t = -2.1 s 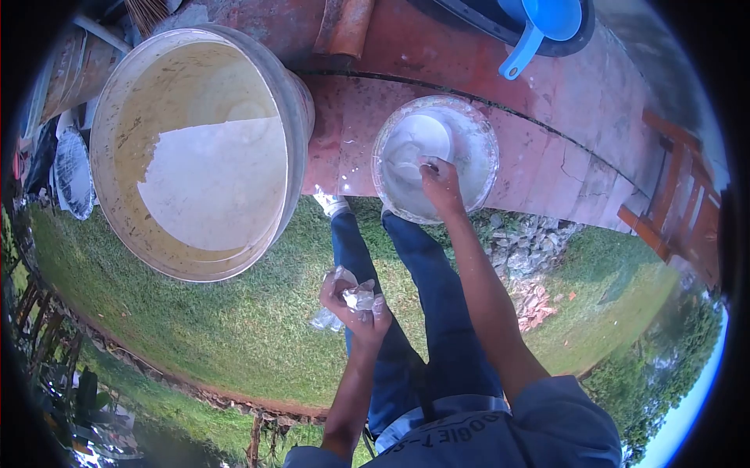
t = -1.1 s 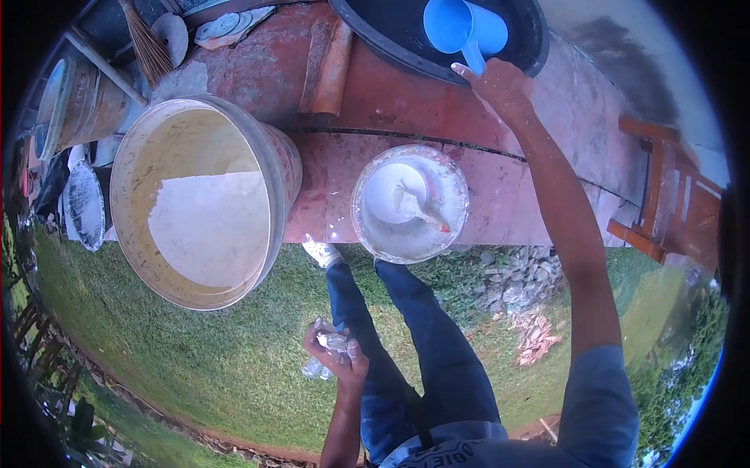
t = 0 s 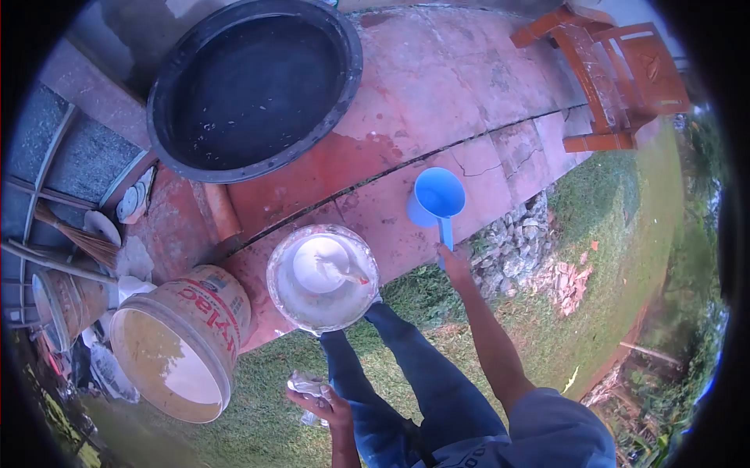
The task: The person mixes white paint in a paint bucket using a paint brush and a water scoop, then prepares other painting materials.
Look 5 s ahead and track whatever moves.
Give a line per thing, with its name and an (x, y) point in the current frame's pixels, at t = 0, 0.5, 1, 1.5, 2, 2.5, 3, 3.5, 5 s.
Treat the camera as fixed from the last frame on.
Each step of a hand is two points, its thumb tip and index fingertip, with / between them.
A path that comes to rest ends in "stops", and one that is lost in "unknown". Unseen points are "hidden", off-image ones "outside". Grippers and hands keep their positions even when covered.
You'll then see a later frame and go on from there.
blue water scoop: (437, 199) (430, 216) (425, 216) (425, 216) (425, 216) (425, 216) (444, 212) (572, 275) (246, 126)
crumpled clear plastic bag: (309, 392) (311, 389) (300, 397) (287, 400) (277, 398) (273, 382) (273, 402) (272, 409) outside
left hand: (323, 386)/(285, 381) (328, 381)/(293, 375) (313, 393)/(278, 393) (299, 396)/(270, 394) (289, 393)/(261, 391) (285, 374)/(263, 371) (282, 394)/(263, 389) (282, 404)/(258, 401) outside
right hand: (437, 246)/(437, 254) (444, 254)/(439, 261) (414, 200)/(411, 202) (409, 215)/(408, 211) (414, 214)/(411, 210) (444, 238)/(450, 239) (451, 249)/(450, 255) (550, 284)/(557, 285) (245, 364)/(237, 342)

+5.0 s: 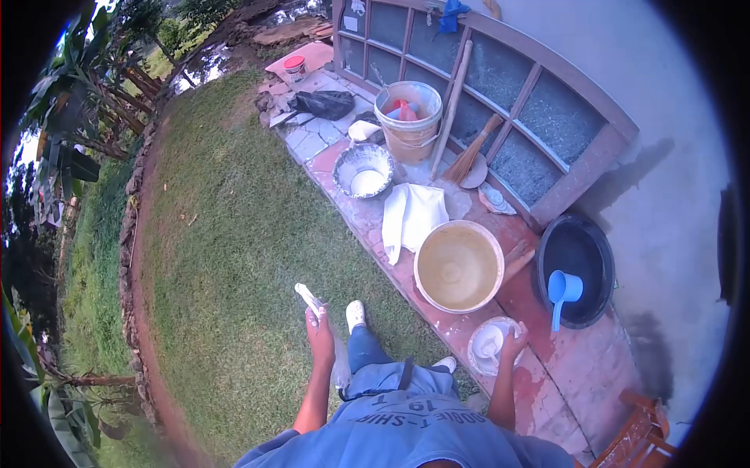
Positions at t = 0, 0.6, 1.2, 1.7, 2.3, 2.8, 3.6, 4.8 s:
crumpled clear plastic bag: (322, 322) (247, 184) (229, 139) (270, 94) (300, 87) (307, 84) (309, 83) (302, 86)
left hand: (323, 311)/(320, 303) (246, 181)/(244, 179) (229, 131)/(229, 132) (267, 86)/(267, 86) (305, 79)/(307, 79) (313, 77)/(315, 79) stops
right hand: (512, 330)/(521, 325) (383, 313)/(385, 318) (319, 156)/(321, 160) (303, 142)/(305, 150) (354, 130)/(358, 136) (350, 116)/(360, 119) (357, 124)/(359, 133) (339, 128)/(346, 130)

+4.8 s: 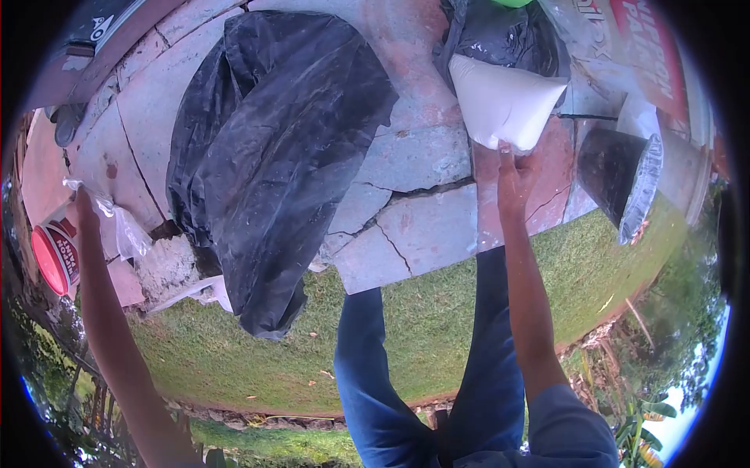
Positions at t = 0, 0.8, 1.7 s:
crumpled clear plastic bag: (112, 219) (114, 198) (130, 214)
left hand: (84, 186)/(84, 189) (127, 192)/(130, 196) (110, 247)/(97, 246)
right hand: (501, 142)/(525, 128) (512, 134)/(517, 126) (525, 127)/(523, 124)

